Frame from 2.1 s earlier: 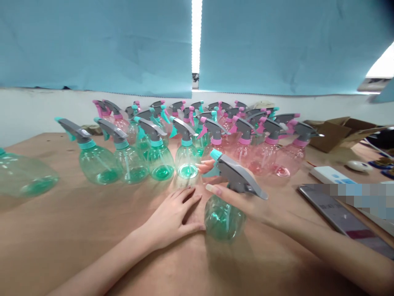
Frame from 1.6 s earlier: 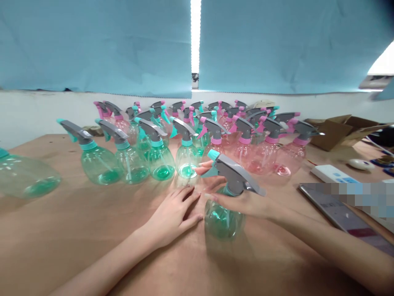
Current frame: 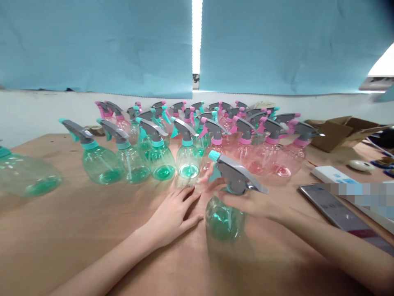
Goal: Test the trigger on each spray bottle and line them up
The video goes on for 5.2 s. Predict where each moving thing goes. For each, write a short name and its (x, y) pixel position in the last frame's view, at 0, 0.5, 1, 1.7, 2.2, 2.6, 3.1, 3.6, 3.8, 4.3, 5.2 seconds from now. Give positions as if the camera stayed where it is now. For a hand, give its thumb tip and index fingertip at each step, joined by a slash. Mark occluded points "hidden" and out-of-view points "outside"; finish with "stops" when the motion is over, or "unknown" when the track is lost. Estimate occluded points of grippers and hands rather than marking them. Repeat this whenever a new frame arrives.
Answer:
right hand: (219, 197)/(208, 184) (209, 190)/(194, 172) (212, 192)/(213, 195) (212, 191)/(213, 195) (216, 193)/(215, 196) (221, 196)/(215, 185) (214, 192)/(195, 170) (217, 193)/(197, 171) (219, 194)/(197, 172) (218, 190)/(205, 182) (222, 196)/(208, 191)

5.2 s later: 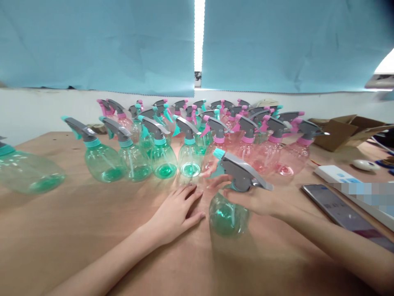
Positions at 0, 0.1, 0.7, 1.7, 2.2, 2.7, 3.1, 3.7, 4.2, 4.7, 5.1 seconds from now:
green spray bottle with grey and teal head: (232, 197) (230, 196) (230, 195) (230, 195) (231, 196) (232, 197) (230, 192) (226, 192) (174, 208) (56, 220) (46, 184)
left hand: (204, 215)/(204, 194) (204, 214)/(203, 193) (204, 214)/(204, 193) (204, 215)/(203, 194) (204, 214)/(204, 193) (204, 215)/(204, 193) (204, 216)/(204, 192) (205, 219)/(206, 193) (187, 244)/(176, 192) (55, 234)/(46, 214) (56, 191)/(34, 182)
right hand: (225, 194)/(211, 189) (222, 191)/(206, 185) (217, 186)/(208, 188) (220, 189)/(213, 186) (222, 191)/(209, 184) (225, 190)/(216, 190) (220, 187)/(203, 167) (215, 187)/(204, 177) (149, 205)/(143, 174) (14, 246)/(23, 182) (62, 143)/(69, 128)

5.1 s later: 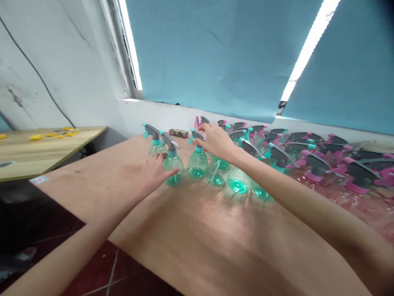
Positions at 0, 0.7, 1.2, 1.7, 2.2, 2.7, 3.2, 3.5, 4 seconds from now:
green spray bottle with grey and teal head: (173, 162) (177, 154) (179, 150) stops
green spray bottle with grey and teal head: (198, 156) (198, 157) (198, 171) (246, 211) (334, 241) (360, 247) (361, 246) stops
left hand: (178, 168)/(168, 159) (182, 160)/(173, 152) (186, 167)/(178, 154) (259, 242)/(244, 196) outside/(341, 228) (301, 243)/(296, 212) (286, 238)/(282, 211) stops
right hand: (196, 140)/(200, 131) (197, 139)/(199, 136) (195, 149)/(195, 142) (251, 196)/(248, 177) (346, 230)/(337, 207) (368, 230)/(359, 224) (377, 234)/outside (370, 229)/(357, 219) (363, 227)/(334, 195)

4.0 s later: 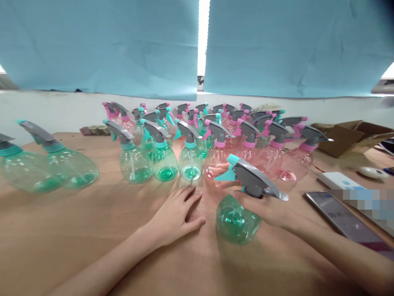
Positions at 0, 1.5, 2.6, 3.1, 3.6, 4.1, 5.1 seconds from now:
right hand: (231, 192)/(213, 169) (235, 193)/(213, 168) (231, 191)/(215, 177) (226, 190)/(223, 188) (229, 189)/(226, 190) (233, 191)/(229, 191) (239, 196)/(228, 198)

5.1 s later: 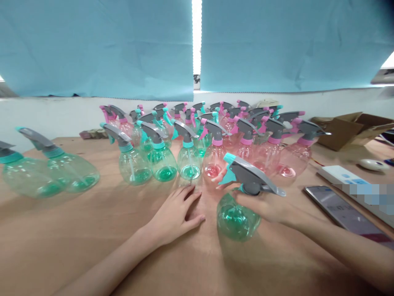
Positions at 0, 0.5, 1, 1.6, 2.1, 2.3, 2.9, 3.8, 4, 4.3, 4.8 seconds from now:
right hand: (235, 193)/(225, 196) (233, 194)/(211, 174) (233, 192)/(211, 173) (232, 192)/(210, 174) (232, 192)/(211, 174) (233, 193)/(213, 173) (234, 194)/(213, 176) (233, 195)/(211, 172) (232, 193)/(212, 179) (230, 190)/(209, 174) (231, 189)/(224, 189)

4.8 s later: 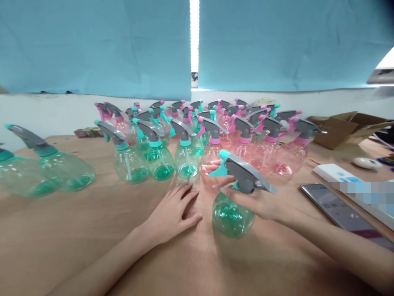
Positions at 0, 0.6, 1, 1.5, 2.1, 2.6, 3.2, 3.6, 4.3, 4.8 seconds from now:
green spray bottle with grey and teal head: (236, 198) (237, 198) (237, 199) (237, 198) (233, 200) (171, 216) (70, 212) (89, 175) (92, 167) (87, 166)
pale green spray bottle with grey and teal head: (129, 158) (129, 158) (129, 158) (129, 158) (129, 158) (129, 158) (129, 158) (129, 158) (126, 166) (131, 192)
right hand: (227, 188)/(221, 188) (228, 187)/(233, 193) (232, 190)/(226, 188) (230, 189)/(207, 179) (221, 186)/(211, 189) (148, 209)/(141, 179) (38, 215)/(51, 175) (98, 147)/(106, 132) (105, 147)/(100, 135) (101, 171)/(95, 153)

